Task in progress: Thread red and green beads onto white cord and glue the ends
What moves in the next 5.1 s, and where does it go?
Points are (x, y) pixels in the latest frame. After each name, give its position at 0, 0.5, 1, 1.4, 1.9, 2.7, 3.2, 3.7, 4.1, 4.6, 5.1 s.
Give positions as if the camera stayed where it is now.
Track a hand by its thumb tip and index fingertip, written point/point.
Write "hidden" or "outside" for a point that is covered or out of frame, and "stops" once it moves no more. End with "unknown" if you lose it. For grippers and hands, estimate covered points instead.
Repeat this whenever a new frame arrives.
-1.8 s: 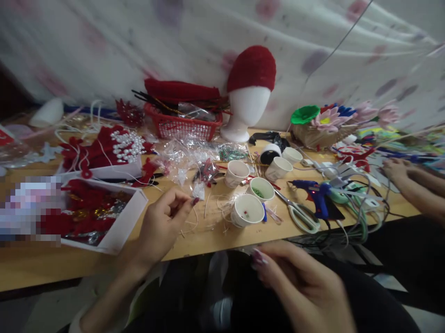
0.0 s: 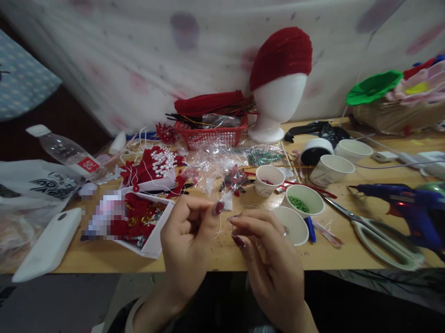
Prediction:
thin white beading cord: (224, 222) (232, 224) (233, 224) (208, 229) (209, 219) (226, 223) (224, 224) (223, 217) (226, 220) stops
left hand: (217, 203)/(215, 213) (228, 206)/(226, 215) (224, 210)/(226, 216) (189, 191)/(187, 211) (208, 192)/(207, 210) (230, 213)/(225, 223) (226, 208)/(229, 226) (222, 206)/(222, 216) (230, 207)/(226, 213) (231, 208)/(228, 215) (227, 209)/(229, 213)
right hand: (241, 233)/(231, 223) (239, 232)/(233, 244) (243, 230)/(238, 249) (238, 234)/(229, 232) (210, 227)/(208, 225) (227, 231)/(221, 234) (225, 231)/(220, 232) (227, 225)/(221, 228) (232, 225)/(227, 233) stops

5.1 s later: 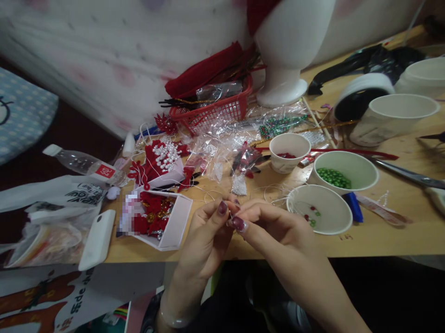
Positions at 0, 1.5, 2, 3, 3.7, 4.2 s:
thin white beading cord: (230, 217) (230, 217) (229, 211) (199, 164) (180, 118) (189, 68)
left hand: (229, 202)/(234, 205) (226, 211)/(228, 214) (226, 208)/(231, 216) (156, 189)/(172, 202) (180, 188)/(187, 194) (213, 155)/(221, 164)
right hand: (236, 219)/(235, 233) (239, 225)/(225, 225) (237, 222)/(230, 228) (257, 110)/(256, 125) unknown

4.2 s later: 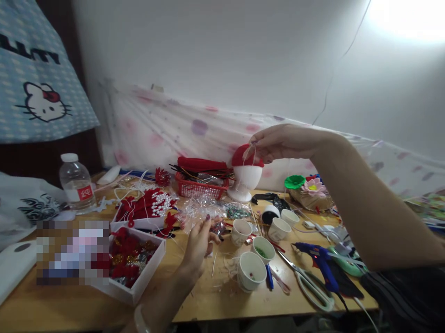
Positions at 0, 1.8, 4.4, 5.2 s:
thin white beading cord: (229, 188) (247, 183) (248, 200) (192, 189)
left hand: (215, 215)/(213, 221) (194, 212)/(192, 224) (235, 224)/(233, 232) unknown
right hand: (254, 127)/(253, 131) (299, 144)/(302, 148) (286, 88)/(289, 89) (224, 208)/(224, 207)

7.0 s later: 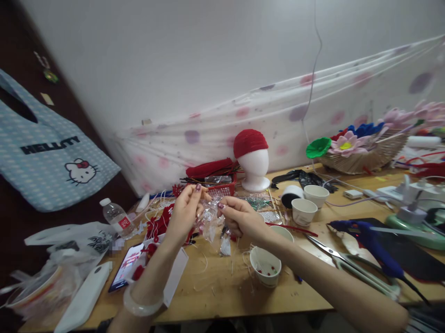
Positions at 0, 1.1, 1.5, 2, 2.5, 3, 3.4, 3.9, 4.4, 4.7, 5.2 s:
thin white beading cord: (213, 200) (215, 213) (214, 214) (224, 220) (225, 221) (226, 227) (227, 226) (226, 222) (229, 231) (230, 230) (224, 208)
left hand: (206, 188)/(207, 195) (212, 207)/(212, 204) (212, 207)/(212, 205) (229, 216)/(232, 216) (226, 222)/(230, 226) (227, 225)/(231, 229) (227, 224)/(232, 229) (228, 223)/(232, 228) (237, 231)/(238, 240) (236, 228)/(238, 238) (204, 233)/(201, 239)
right hand: (216, 206)/(223, 214) (217, 214)/(219, 224) (216, 215)/(224, 227) (219, 210)/(221, 213) (219, 211)/(225, 218) (222, 217)/(227, 219) (222, 216)/(229, 220) (221, 207)/(236, 219) (224, 225)/(243, 236) (227, 223)/(243, 233) (241, 183)/(251, 195)

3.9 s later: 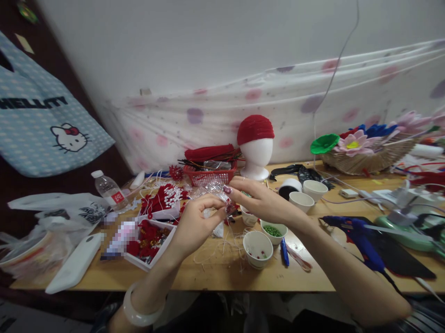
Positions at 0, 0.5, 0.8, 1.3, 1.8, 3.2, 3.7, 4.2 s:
blue hot glue gun: (357, 237) (357, 237) (357, 237) (357, 237) (357, 237) (349, 229) (332, 254) (307, 294)
thin white beading cord: (227, 205) (228, 214) (230, 213) (224, 192) (204, 215) (228, 265) (230, 268) (226, 267)
left hand: (229, 207)/(232, 212) (237, 215)/(237, 224) (237, 213)/(237, 222) (201, 214)/(198, 220) (195, 212)/(201, 208) (214, 271)/(218, 278) (211, 274)/(220, 276) (212, 270)/(217, 275)
right hand: (224, 189)/(238, 203) (225, 209)/(243, 220) (228, 206)/(243, 217) (247, 168)/(254, 181) (211, 209)/(223, 218) (321, 224)/(339, 244) unknown

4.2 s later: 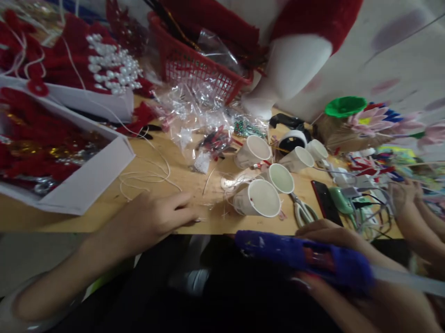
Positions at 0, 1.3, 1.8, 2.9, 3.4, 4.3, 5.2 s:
blue hot glue gun: (313, 258) (266, 231) (271, 231) (268, 230) (266, 228) (277, 230) (265, 228)
thin white beading cord: (211, 213) (203, 210) stops
left hand: (191, 216)/(193, 217) (176, 209)/(190, 215) stops
right hand: (298, 265)/(301, 242) (242, 233)/(253, 226) (244, 233)/(255, 227) (241, 232)/(252, 227) (245, 232)/(255, 229) (249, 230)/(256, 224) (240, 232)/(252, 227)

